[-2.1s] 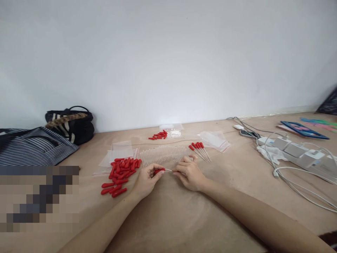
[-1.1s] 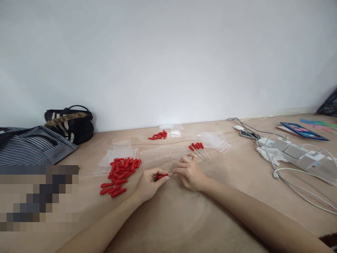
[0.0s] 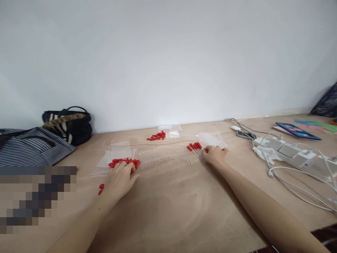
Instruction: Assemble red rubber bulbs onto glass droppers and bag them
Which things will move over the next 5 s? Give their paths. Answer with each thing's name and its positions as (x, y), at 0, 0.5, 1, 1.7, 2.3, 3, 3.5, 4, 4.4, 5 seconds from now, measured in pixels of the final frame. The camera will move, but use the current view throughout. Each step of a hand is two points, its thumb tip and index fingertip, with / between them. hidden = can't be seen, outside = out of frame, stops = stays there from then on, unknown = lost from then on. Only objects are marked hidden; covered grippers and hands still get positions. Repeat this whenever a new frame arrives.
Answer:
red rubber bulb: hidden hidden hidden (167, 182) (163, 177) (161, 172) (162, 173) (161, 172) (160, 173) (163, 177)
glass dropper tube: hidden hidden hidden (186, 160) (179, 170) (178, 168) (176, 172) (173, 172) (172, 173) (174, 175)
left hand: (137, 174)/(133, 174) (130, 179)/(126, 177) (130, 174)/(127, 178) (162, 181)/(170, 186) (165, 179)/(164, 177) (161, 174)/(160, 171) (163, 174)/(165, 175) (165, 174)/(167, 173) (164, 174)/(167, 173) (166, 177)/(169, 176)
right hand: (205, 150)/(204, 154) (188, 155)/(192, 159) (190, 155)/(191, 162) (186, 157)/(188, 160) (185, 170)/(187, 171) (181, 169)/(182, 168) (178, 172)/(179, 174) (176, 174)/(175, 176) (175, 173)/(173, 175) (174, 176)/(173, 179)

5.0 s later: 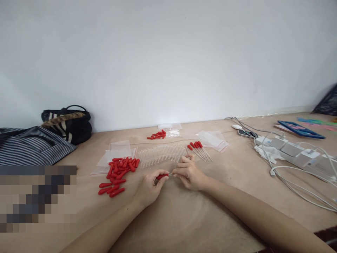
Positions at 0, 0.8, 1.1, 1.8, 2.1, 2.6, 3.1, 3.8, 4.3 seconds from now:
red rubber bulb: (162, 176) (160, 174) (162, 173) (204, 145) stops
glass dropper tube: (174, 174) (172, 171) (174, 169) (209, 151) hidden hidden hidden (208, 153) (208, 153)
red rubber bulb: hidden hidden hidden hidden hidden (140, 165) (162, 173) (160, 172) (160, 171)
glass dropper tube: hidden hidden hidden hidden hidden (188, 156) (179, 161) (175, 169) (172, 170)
left hand: (166, 177)/(169, 175) (165, 175)/(166, 174) (164, 175)/(163, 166) (139, 164)/(135, 164) (138, 168)/(133, 166) (137, 168)/(140, 163) (163, 174)/(167, 176) (163, 174)/(165, 174) (164, 171)/(165, 171)
right hand: (174, 175)/(173, 178) (176, 171)/(176, 175) (178, 168)/(177, 171) (208, 149)/(209, 155) (207, 148)/(208, 151) (192, 156)/(193, 160) (185, 161)/(184, 162) (179, 168)/(180, 168) (177, 169)/(176, 171)

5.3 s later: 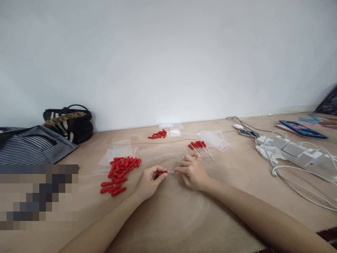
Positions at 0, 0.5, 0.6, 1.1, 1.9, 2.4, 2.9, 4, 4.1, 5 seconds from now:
red rubber bulb: (162, 173) (163, 174) (163, 174) (162, 174) (203, 143) hidden hidden hidden hidden hidden
red rubber bulb: hidden hidden hidden hidden hidden hidden (139, 160) (161, 171) stops
glass dropper tube: hidden hidden hidden hidden hidden hidden (187, 155) (175, 167) (174, 168) (173, 172)
left hand: (167, 175)/(167, 173) (168, 177)/(168, 174) (168, 177)/(168, 175) (168, 176)/(168, 174) (138, 168)/(135, 169) (138, 165)/(135, 163) (139, 160)/(138, 159) (164, 172)/(165, 172) (164, 172)/(165, 171) (169, 176)/(167, 173)
right hand: (180, 172)/(176, 174) (178, 172)/(175, 175) (178, 172)/(175, 175) (176, 172)/(173, 175) (203, 148)/(205, 150) (186, 155)/(190, 160) (190, 153)/(191, 159) (179, 167)/(181, 168) (178, 167)/(180, 169) (176, 173)/(177, 176)

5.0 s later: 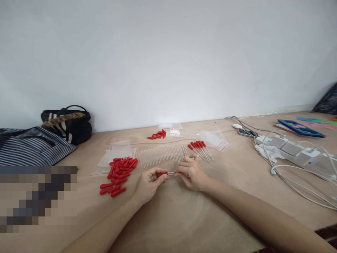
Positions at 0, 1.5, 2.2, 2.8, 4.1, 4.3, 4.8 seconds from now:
red rubber bulb: (162, 174) (203, 143) hidden hidden hidden hidden hidden
red rubber bulb: (118, 191) hidden (123, 189) (162, 178) (160, 172) stops
glass dropper tube: hidden hidden hidden (188, 153) (175, 168) (173, 169) (172, 172)
left hand: (169, 176)/(167, 174) (130, 182)/(128, 179) (119, 190)/(118, 193) (161, 177)/(163, 182) (163, 173)/(164, 173) (163, 172)/(164, 172) (164, 175)/(165, 174)
right hand: (176, 173)/(176, 176) (199, 150)/(200, 154) (188, 152)/(192, 156) (192, 155)/(194, 160) (180, 167)/(181, 168) (179, 168)/(180, 170) (177, 173)/(174, 175)

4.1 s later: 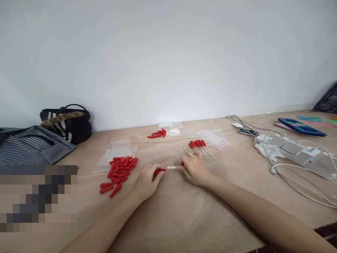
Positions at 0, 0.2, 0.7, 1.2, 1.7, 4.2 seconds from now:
glass dropper tube: (175, 167) (173, 168) (172, 171) (173, 172) (172, 175) hidden
left hand: (163, 171)/(164, 172) (163, 171)/(164, 171) (165, 174)/(165, 173) (167, 176)/(167, 175) (168, 178)/(168, 177) (120, 177)/(120, 180)
right hand: (180, 166)/(181, 167) (179, 167)/(180, 169) (178, 172)/(174, 174) (180, 172)/(175, 175) (178, 174)/(173, 177) (191, 155)/(194, 156)

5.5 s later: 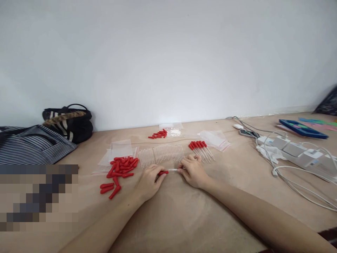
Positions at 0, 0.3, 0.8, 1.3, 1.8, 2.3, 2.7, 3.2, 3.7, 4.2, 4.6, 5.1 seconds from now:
red rubber bulb: (163, 172) (163, 171) (163, 173) (163, 174) (164, 175) (164, 175) (164, 174) (164, 176) (163, 174) (163, 174) (187, 146) (188, 146)
glass dropper tube: (175, 170) (173, 170) (172, 173) (173, 174) (173, 173) (173, 173) (173, 172) (174, 175) (173, 174) (174, 173) (193, 153) hidden
left hand: (165, 174)/(167, 174) (164, 172)/(166, 173) (166, 175)/(167, 175) (166, 175)/(168, 177) (166, 176)/(168, 178) (165, 175)/(169, 176) (165, 175)/(168, 176) (168, 177)/(170, 177) (167, 175)/(168, 176) (167, 174)/(168, 173) (162, 174)/(162, 171) (157, 171)/(157, 172)
right hand: (179, 169)/(180, 170) (177, 171)/(175, 172) (177, 173)/(175, 176) (179, 174)/(176, 177) (183, 171)/(175, 174) (183, 170)/(175, 173) (179, 172)/(174, 173) (177, 175)/(175, 178) (176, 174)/(174, 175) (176, 173)/(175, 174) (194, 152)/(194, 158) (187, 151)/(190, 154)

